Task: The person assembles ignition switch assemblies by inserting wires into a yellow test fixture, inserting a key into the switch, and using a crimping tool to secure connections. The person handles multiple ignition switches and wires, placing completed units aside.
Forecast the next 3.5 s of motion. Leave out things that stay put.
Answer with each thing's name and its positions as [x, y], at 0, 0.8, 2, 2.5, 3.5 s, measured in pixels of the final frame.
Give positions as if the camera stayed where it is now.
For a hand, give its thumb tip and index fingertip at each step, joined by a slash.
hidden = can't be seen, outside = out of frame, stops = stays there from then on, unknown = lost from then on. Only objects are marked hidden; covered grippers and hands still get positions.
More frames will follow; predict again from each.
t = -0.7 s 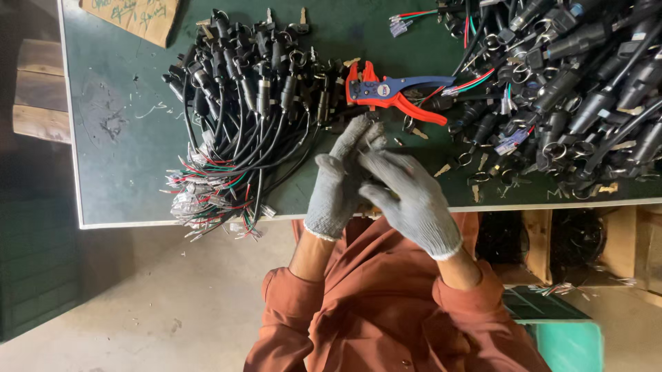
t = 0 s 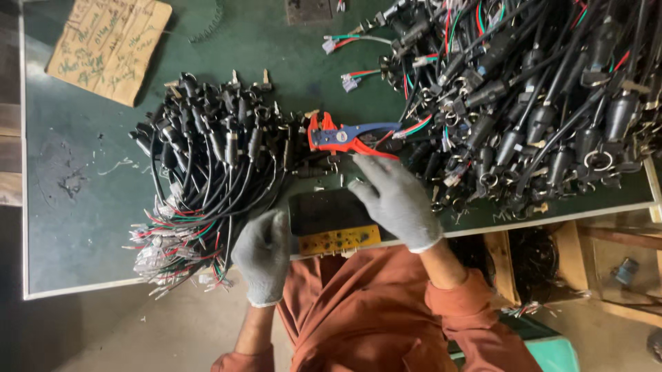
black ignition switch with wires: hidden hidden [379, 278] [359, 273] [356, 273]
left hand: [283, 214]/[277, 211] [279, 220]/[274, 215] [355, 280]/[355, 263] [349, 269]/[347, 279] [345, 264]/[344, 266]

